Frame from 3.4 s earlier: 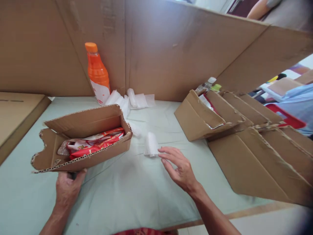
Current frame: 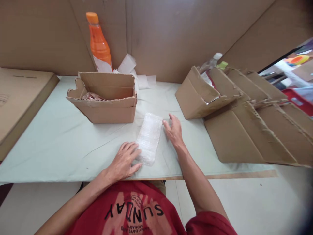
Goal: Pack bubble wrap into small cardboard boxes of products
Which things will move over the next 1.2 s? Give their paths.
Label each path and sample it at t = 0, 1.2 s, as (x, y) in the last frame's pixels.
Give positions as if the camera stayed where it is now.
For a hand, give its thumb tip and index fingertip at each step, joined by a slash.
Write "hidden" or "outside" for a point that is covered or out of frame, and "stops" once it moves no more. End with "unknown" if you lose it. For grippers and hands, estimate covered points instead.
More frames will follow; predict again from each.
left hand: (139, 163)/(142, 153) (139, 145)/(144, 136)
right hand: (163, 121)/(164, 118) (156, 157)/(151, 151)

